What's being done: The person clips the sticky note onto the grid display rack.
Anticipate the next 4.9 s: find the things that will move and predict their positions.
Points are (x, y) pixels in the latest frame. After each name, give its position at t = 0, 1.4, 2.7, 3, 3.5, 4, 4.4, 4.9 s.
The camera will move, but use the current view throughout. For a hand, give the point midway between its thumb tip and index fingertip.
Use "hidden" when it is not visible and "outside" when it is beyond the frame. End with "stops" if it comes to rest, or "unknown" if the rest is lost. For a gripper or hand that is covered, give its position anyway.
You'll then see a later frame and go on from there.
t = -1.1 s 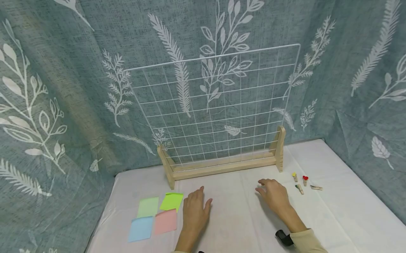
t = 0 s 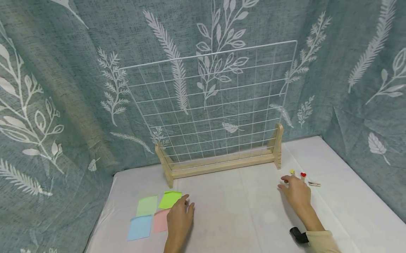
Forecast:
pink sticky note: (162, 221) (168, 217) (175, 220) (173, 225) (175, 223) (177, 221) (181, 215) (180, 209)
wooden clip with green heart: hidden hidden (290, 179) (292, 182) (294, 186) (286, 184) (280, 180) (272, 178)
left hand: (183, 197) (152, 213) (157, 215) (154, 220) (156, 215) (160, 212) (163, 208) (163, 200)
right hand: (270, 180) (285, 178) (280, 178) (283, 185) (282, 183) (274, 180) (267, 176) (260, 175)

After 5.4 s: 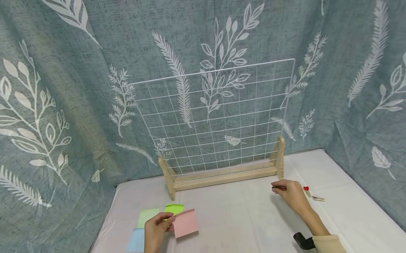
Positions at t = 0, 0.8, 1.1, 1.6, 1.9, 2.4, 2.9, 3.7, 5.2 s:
pink sticky note: (185, 223) (185, 220) (185, 217) (186, 214) (186, 212) (182, 200) (183, 194) (186, 190) (184, 178)
wooden clip with green heart: (274, 188) (269, 188) (267, 187) (265, 184) (265, 182) (259, 177) (256, 172) (253, 163) (240, 151)
left hand: (167, 213) (167, 209) (167, 207) (168, 204) (168, 202) (164, 192) (165, 184) (168, 180) (165, 170)
right hand: (262, 185) (257, 185) (255, 183) (253, 180) (252, 179) (247, 174) (244, 170) (241, 161) (229, 150)

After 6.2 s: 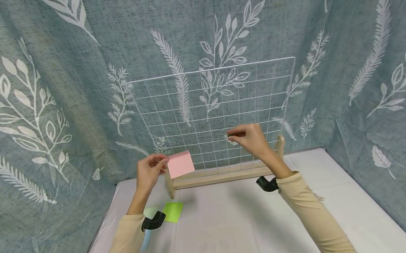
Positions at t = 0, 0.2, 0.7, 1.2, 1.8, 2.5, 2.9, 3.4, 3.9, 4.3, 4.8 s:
pink sticky note: (180, 164) (180, 162) (179, 159) (177, 150) (173, 142) (169, 133) (167, 124) (161, 109) (161, 102) (158, 99) (158, 95)
wooden clip with green heart: (229, 136) (229, 131) (229, 124) (222, 118) (225, 109) (215, 103) (204, 98) (191, 91) (177, 79) (166, 70) (157, 67)
left hand: (162, 157) (162, 155) (161, 151) (158, 142) (153, 134) (149, 126) (146, 117) (139, 102) (139, 96) (138, 91) (138, 87)
right hand: (219, 135) (220, 131) (219, 123) (212, 118) (214, 110) (204, 104) (194, 98) (182, 92) (168, 81) (158, 70) (146, 66)

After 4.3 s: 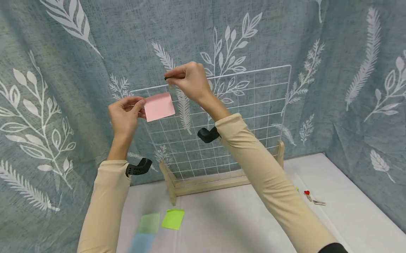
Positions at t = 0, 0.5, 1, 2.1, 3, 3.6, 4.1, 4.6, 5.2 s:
wooden clip with green heart: (167, 79) (158, 76) (155, 80) (154, 81) (154, 84) stops
left hand: (140, 100) (139, 96) (138, 95) (139, 92) (141, 101) (142, 111) (141, 118) (146, 130) (152, 147)
right hand: (159, 79) (148, 76) (145, 79) (145, 80) (150, 80) (156, 92) (170, 108) (181, 120) (191, 134)

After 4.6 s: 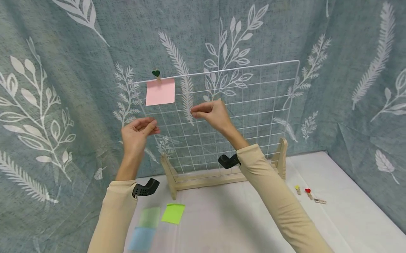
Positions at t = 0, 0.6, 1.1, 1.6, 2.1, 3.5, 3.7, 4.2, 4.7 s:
left hand: (150, 121) (156, 137) (157, 150) (159, 162) (160, 172) (135, 216) (133, 219) (132, 223) (132, 223)
right hand: (185, 112) (194, 126) (203, 138) (210, 151) (214, 165) (239, 185) (249, 185) (277, 185) (303, 186)

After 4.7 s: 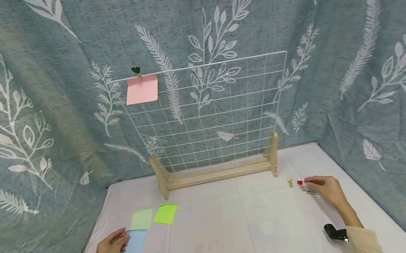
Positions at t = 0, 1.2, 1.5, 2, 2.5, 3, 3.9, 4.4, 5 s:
blue sticky note: (135, 242) (132, 246) (131, 247) (141, 238) (145, 234) (153, 229) (164, 222) (171, 211) (176, 200)
wooden clip with pale pink heart: (311, 193) (306, 191) (306, 188) (301, 183) (295, 181) (286, 179) (275, 176) (268, 166) (258, 155)
right hand: (294, 180) (293, 190) (294, 187) (290, 178) (284, 178) (273, 175) (263, 171) (255, 161) (246, 150)

